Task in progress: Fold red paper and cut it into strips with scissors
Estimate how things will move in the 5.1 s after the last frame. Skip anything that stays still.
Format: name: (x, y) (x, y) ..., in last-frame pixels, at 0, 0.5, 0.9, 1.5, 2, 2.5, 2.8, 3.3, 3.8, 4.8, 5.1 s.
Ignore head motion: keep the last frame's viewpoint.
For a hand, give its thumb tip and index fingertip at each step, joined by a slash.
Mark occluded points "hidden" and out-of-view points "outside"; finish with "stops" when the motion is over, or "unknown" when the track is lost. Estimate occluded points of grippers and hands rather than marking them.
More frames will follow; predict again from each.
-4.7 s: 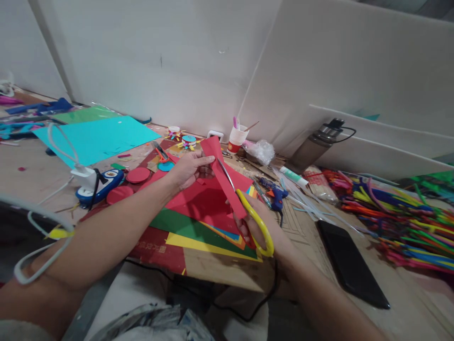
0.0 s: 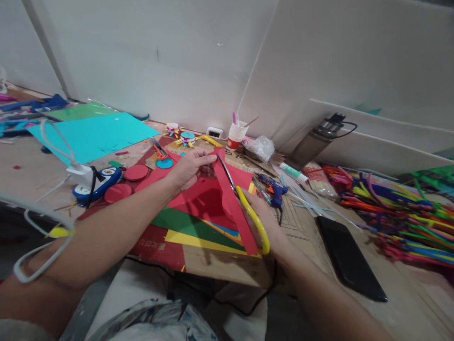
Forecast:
red paper strip: (230, 195) (229, 197) (228, 198) (224, 178) (206, 159) (214, 178) (216, 180) (202, 160) (201, 158) (212, 143) (210, 144)
scissors with yellow and red handles: (240, 193) (240, 193) (240, 193) (254, 185) (232, 201) (236, 210) stops
left hand: (220, 157)/(213, 161) (222, 159)/(214, 163) (221, 159)/(215, 163) (203, 137)/(199, 142) (195, 132)/(192, 137) (204, 139)/(199, 146) (215, 153)/(207, 160) (187, 132)/(183, 135) (182, 127)/(178, 135) (202, 133)/(209, 144) (207, 142)/(209, 146)
right hand: (231, 200)/(224, 196) (232, 198)/(228, 201) (230, 196)/(230, 205) (242, 184)/(238, 186) (236, 203)/(236, 193) (213, 158)/(211, 165) (203, 167)/(204, 178) (206, 178)/(206, 188) (211, 177)/(212, 189) (217, 170)/(215, 180) (218, 171)/(215, 181)

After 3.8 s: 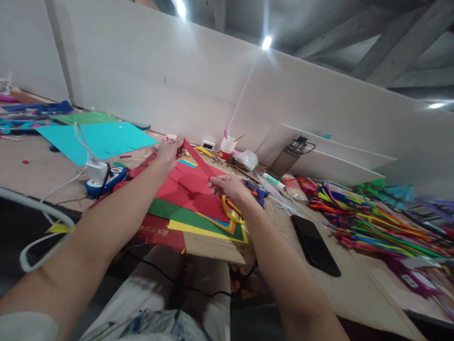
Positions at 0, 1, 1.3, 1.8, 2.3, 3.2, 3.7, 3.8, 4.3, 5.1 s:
red paper strip: (200, 162) (210, 150) (208, 150) (205, 150) (203, 149) (200, 151) (200, 150) (200, 151) (210, 158) (211, 160)
left hand: (185, 137)/(181, 143) (203, 142)/(207, 151) (207, 149)/(208, 152) (207, 152)/(205, 152) (202, 146)/(201, 147) (199, 144)/(201, 145) (200, 144)/(199, 148) (201, 144)/(198, 148) (217, 161)/(211, 162) (218, 164)/(213, 164)
right hand: (208, 178)/(209, 187) (213, 173)/(212, 180) (214, 173)/(211, 180) (212, 173)/(211, 181) (211, 174)/(211, 183) (211, 174)/(211, 184) (210, 174)/(209, 184) (209, 173)/(207, 181) (208, 176)/(213, 169) (212, 177)/(211, 173)

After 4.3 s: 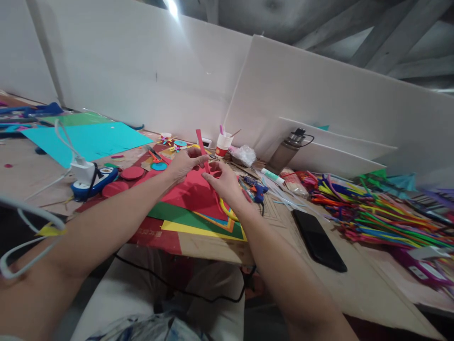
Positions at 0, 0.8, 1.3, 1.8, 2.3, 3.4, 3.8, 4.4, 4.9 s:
red paper strip: (204, 154) (205, 156) (206, 157) (202, 161) (202, 160) (202, 150) (199, 149) (185, 142) (182, 138)
scissors with yellow and red handles: (224, 205) (224, 205) (224, 205) (224, 205) (224, 205) (224, 205) (224, 205) (222, 196) (227, 187)
left hand: (211, 157)/(205, 158) (213, 160)/(207, 160) (212, 158)/(204, 163) (204, 149)/(198, 148) (204, 149)/(200, 150) (210, 160)/(208, 158) (208, 158)/(205, 154) (193, 148)/(191, 145) (192, 150)/(189, 143)
right hand: (202, 173)/(208, 165) (207, 173)/(206, 170) (206, 173)/(208, 170) (200, 178)/(205, 178) (201, 176)/(207, 178) (202, 174)/(209, 177) (202, 174)/(209, 177) (225, 195)/(227, 191) (225, 190)/(222, 182)

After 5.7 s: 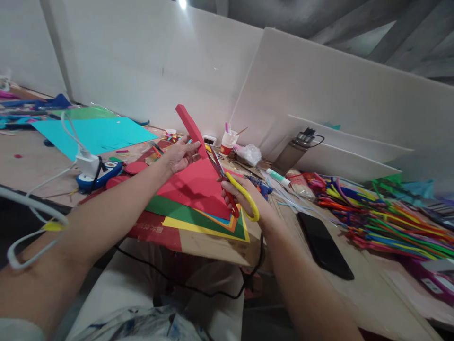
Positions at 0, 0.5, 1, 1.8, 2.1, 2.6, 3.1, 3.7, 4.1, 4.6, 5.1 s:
right hand: (221, 182)/(224, 189) (221, 182)/(222, 188) (218, 182)/(221, 191) (218, 184)/(221, 190) (217, 184)/(222, 190) (218, 184)/(222, 191) (218, 182)/(223, 192) (217, 186)/(219, 189) (217, 183)/(218, 188) (217, 184)/(215, 184) (218, 183)/(217, 188)

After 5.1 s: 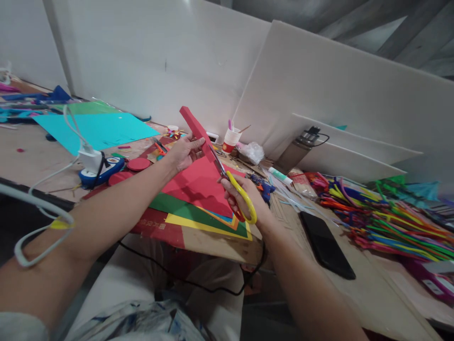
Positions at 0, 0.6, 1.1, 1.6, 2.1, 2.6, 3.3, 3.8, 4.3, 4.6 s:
red paper strip: (199, 132) (199, 134) (200, 136) (199, 137) (199, 136) (201, 136) (202, 137) stops

